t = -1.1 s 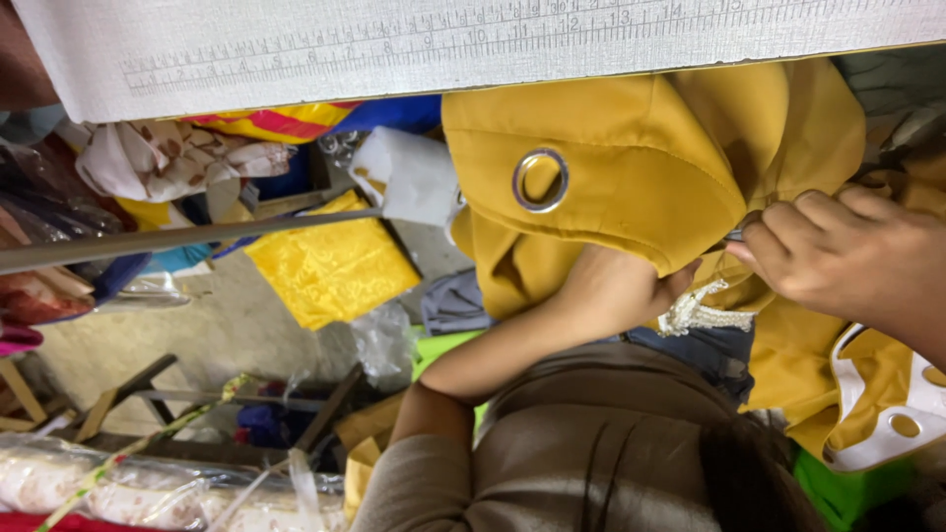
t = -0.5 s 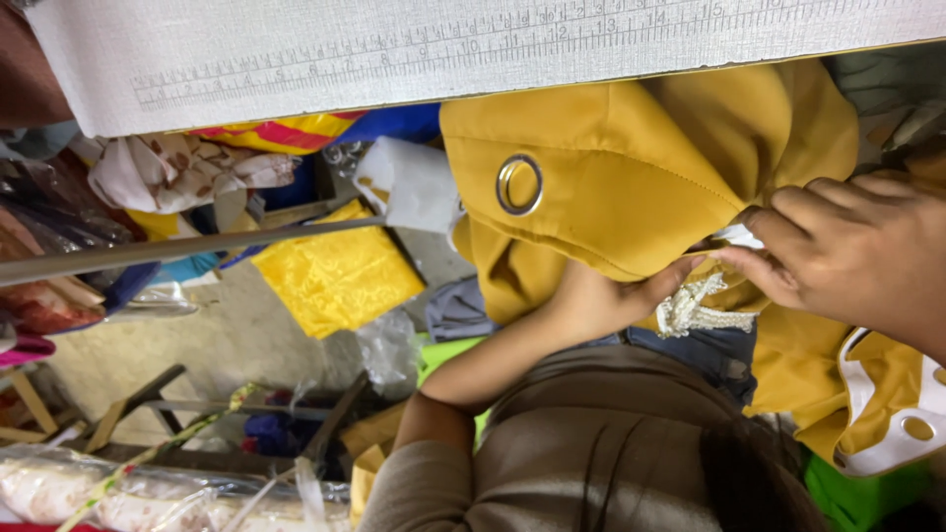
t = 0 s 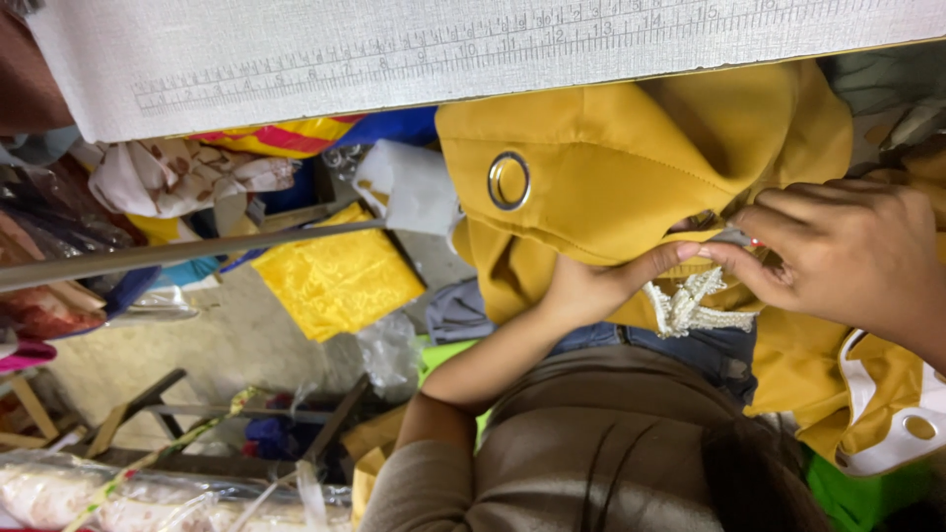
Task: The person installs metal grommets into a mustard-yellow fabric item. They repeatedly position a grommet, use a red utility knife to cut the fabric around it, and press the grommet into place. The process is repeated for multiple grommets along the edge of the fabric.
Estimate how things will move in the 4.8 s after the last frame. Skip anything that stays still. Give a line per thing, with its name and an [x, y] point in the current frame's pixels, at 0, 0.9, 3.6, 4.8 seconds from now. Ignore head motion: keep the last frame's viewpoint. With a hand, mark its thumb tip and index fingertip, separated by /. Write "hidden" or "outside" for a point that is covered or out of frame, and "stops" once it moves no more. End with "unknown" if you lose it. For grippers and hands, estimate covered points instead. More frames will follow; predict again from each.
red thread snips: [758, 245] [772, 255] outside outside
silver metal grommet ring: hidden hidden [658, 214] [687, 212]
left hand: [689, 256]/[684, 226] [666, 274]/[674, 241] [591, 205]/[662, 186] [664, 241]/[663, 201]
right hand: [703, 248]/[749, 236] [705, 274]/[772, 232] outside [703, 192]/[725, 195]

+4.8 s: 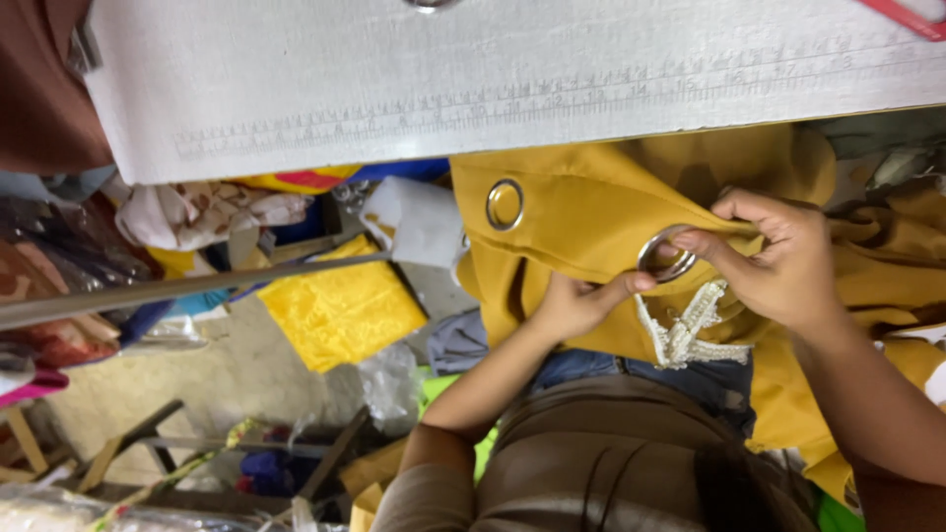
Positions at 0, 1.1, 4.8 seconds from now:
mustard-yellow fabric: [628, 222] [650, 221] [649, 234]
silver metal grommet ring: [668, 253] hidden [613, 248]
left hand: [649, 280]/[647, 242] [633, 268]/[652, 264] [623, 247]/[621, 241]
right hand: [682, 235]/[702, 238] [682, 281]/[677, 261] unknown

